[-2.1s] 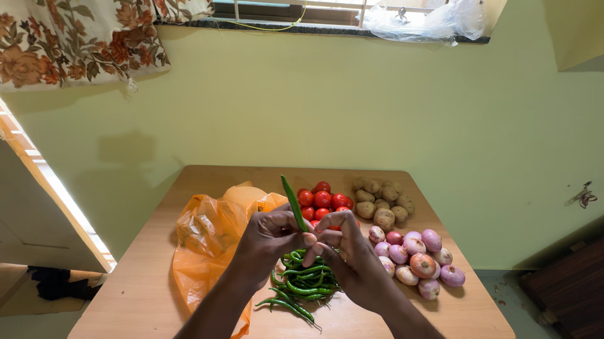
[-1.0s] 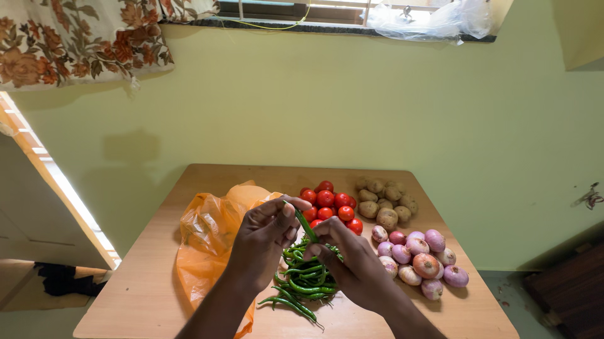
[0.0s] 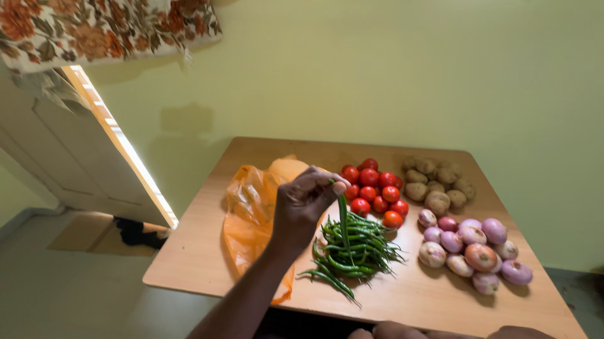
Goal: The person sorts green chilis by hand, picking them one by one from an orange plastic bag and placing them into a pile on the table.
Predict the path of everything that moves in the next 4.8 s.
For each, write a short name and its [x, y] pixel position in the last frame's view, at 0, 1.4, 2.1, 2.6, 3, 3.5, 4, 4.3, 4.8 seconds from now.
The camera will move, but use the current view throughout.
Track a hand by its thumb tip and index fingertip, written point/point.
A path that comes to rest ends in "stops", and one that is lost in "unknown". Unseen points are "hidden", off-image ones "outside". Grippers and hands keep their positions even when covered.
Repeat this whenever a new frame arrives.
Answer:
long green chili: [343, 217] [345, 185] [337, 200] [354, 186] [341, 189] [347, 201] [353, 196] [363, 200] hidden
left hand: [342, 188]/[344, 186] [366, 211]/[373, 207] [377, 223]/[380, 216] [376, 218]/[377, 213] [345, 193]/[349, 195] [330, 184]/[336, 185] [372, 213]/[372, 209] [334, 183]/[340, 183] [320, 243]/[306, 237]
right hand: [353, 266]/[354, 259] [376, 228]/[389, 219] [386, 223]/[398, 216] [382, 224]/[394, 210] [368, 231]/[383, 214] [366, 233]/[374, 215] [379, 229]/[383, 217] [386, 226]/[385, 215] [370, 244]/[368, 229]

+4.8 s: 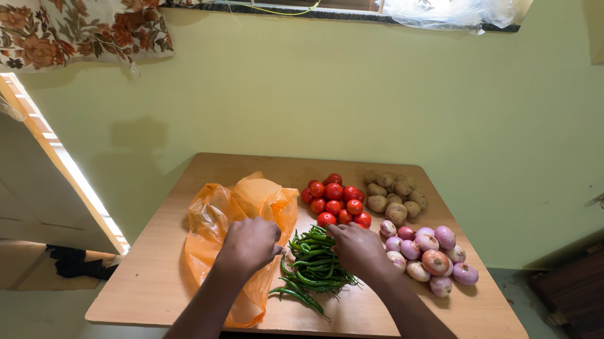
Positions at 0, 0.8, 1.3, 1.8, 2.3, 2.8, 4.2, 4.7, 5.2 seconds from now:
orange plastic bag: [222, 226] [219, 216] [196, 219] [197, 231] [212, 229] [228, 229] [218, 230] stops
curved green chili: hidden hidden hidden hidden [251, 217] [273, 214] [297, 195] [306, 202] [302, 211]
left hand: [284, 252]/[270, 246] [213, 190]/[227, 178] [203, 206]/[215, 179] [202, 200]/[216, 182] [214, 204]/[228, 185] [227, 214]/[238, 201] [329, 230]/[335, 226] [333, 230]/[339, 226] [329, 227]/[332, 224]
right hand: [332, 250]/[331, 235] [248, 229]/[244, 223] [219, 199]/[210, 189] [234, 203]/[237, 198] [251, 223]/[246, 215] [278, 217]/[273, 211] [341, 235]/[353, 226] stops

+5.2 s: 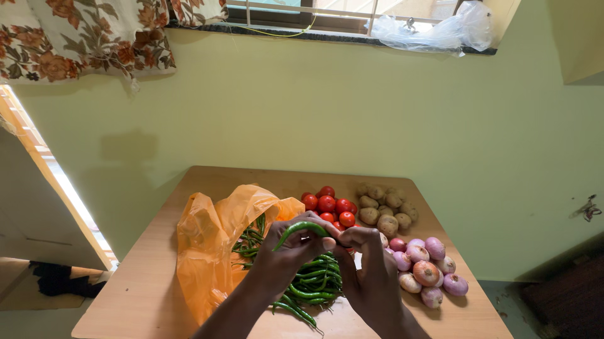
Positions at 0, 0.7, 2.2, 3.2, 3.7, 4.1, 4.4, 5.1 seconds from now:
curved green chili: [302, 227] [302, 224] [320, 230] [312, 233] [310, 233] [306, 227] [308, 227] [299, 222]
left hand: [328, 242]/[330, 239] [319, 234]/[323, 235] [321, 230]/[329, 225] [291, 215]/[309, 225] [300, 230]/[310, 223] [311, 233]/[318, 231] [316, 237]/[322, 232] [326, 251]/[331, 240]
right hand: [336, 248]/[349, 237] [336, 253]/[346, 241] [327, 254]/[331, 237] [335, 249]/[334, 239] [326, 255]/[315, 258] [326, 252]/[316, 252] [337, 250]/[342, 246] [336, 252]/[348, 245]

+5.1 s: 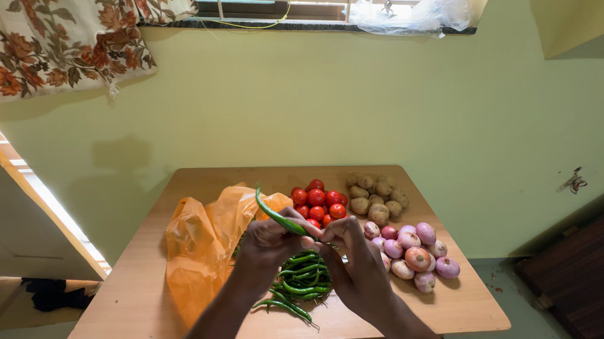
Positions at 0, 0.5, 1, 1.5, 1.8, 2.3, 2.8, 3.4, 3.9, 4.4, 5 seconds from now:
orange plastic bag: [208, 249] [208, 249] [208, 249] [208, 249] [208, 249] [208, 249] [233, 251] [221, 244] stops
curved green chili: [280, 218] [283, 225] [299, 232] [281, 237] [288, 241] [295, 231] [303, 250] hidden hidden hidden hidden
left hand: [309, 245]/[314, 234] [309, 239]/[310, 235] [292, 224]/[294, 217] [271, 213]/[273, 200] [276, 217]/[287, 217] [286, 218]/[296, 222] [242, 263]/[245, 229] [177, 227]/[180, 215] [187, 237]/[203, 211] [196, 241]/[210, 216] [189, 244]/[204, 220]
right hand: [320, 245]/[331, 238] [313, 251]/[324, 237] [304, 257]/[312, 239] [311, 253]/[306, 246] [319, 249]/[315, 241] [315, 246]/[314, 231] [320, 251]/[322, 244] [316, 269]/[314, 248] [322, 279]/[314, 273] [318, 274]/[315, 259] [309, 294]/[311, 281]

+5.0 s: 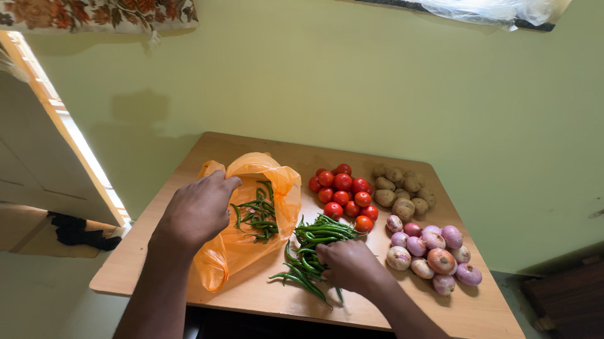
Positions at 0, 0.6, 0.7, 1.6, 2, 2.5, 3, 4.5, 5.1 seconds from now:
orange plastic bag: [250, 215] [241, 209] [243, 206] [210, 188] [230, 196] [225, 192] stops
green chili: hidden hidden hidden [228, 187] [250, 189] [343, 216] [338, 187] [328, 195] [332, 214]
left hand: [218, 205]/[235, 184] [206, 197]/[213, 193] [206, 195]/[209, 193] [159, 176]/[172, 144] [220, 203]/[225, 182] [339, 231]/[337, 218] [341, 202]/[344, 200] [336, 205]/[334, 204] [318, 195]/[322, 201]
right hand: [326, 275]/[330, 263] [303, 262]/[310, 253] [285, 248]/[292, 244] [233, 185]/[232, 182] [264, 197]/[261, 191] [357, 213]/[357, 204] [354, 227]/[358, 209] [351, 234]/[370, 224] [355, 236]/[366, 228]

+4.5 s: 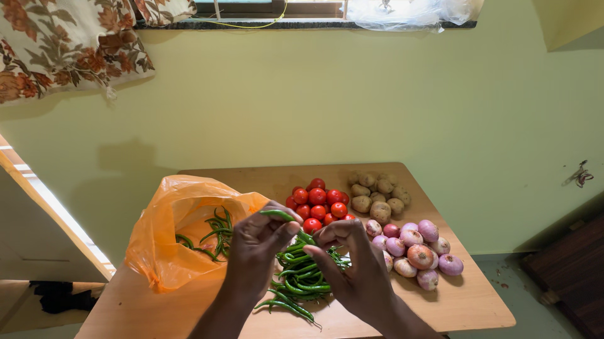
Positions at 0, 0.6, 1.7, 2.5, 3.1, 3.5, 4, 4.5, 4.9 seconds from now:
green chili: [286, 218] [293, 235] [300, 234] [298, 235] [301, 223] [290, 222] [285, 233] [295, 217] [300, 234]
left hand: [296, 225]/[294, 224] [277, 219]/[282, 224] [294, 228]/[296, 231] [305, 244]/[309, 242] [312, 244]/[318, 237] [300, 232]/[308, 229] [310, 244]/[310, 233] [309, 238]/[313, 238] [301, 231]/[308, 234]
right hand: [313, 251]/[328, 238] [318, 252]/[327, 242] [318, 245]/[319, 234] [312, 254]/[308, 248] [323, 245]/[334, 233] [322, 250]/[331, 243] [320, 247]/[330, 233] [325, 246]/[335, 232] [310, 258]/[322, 235]

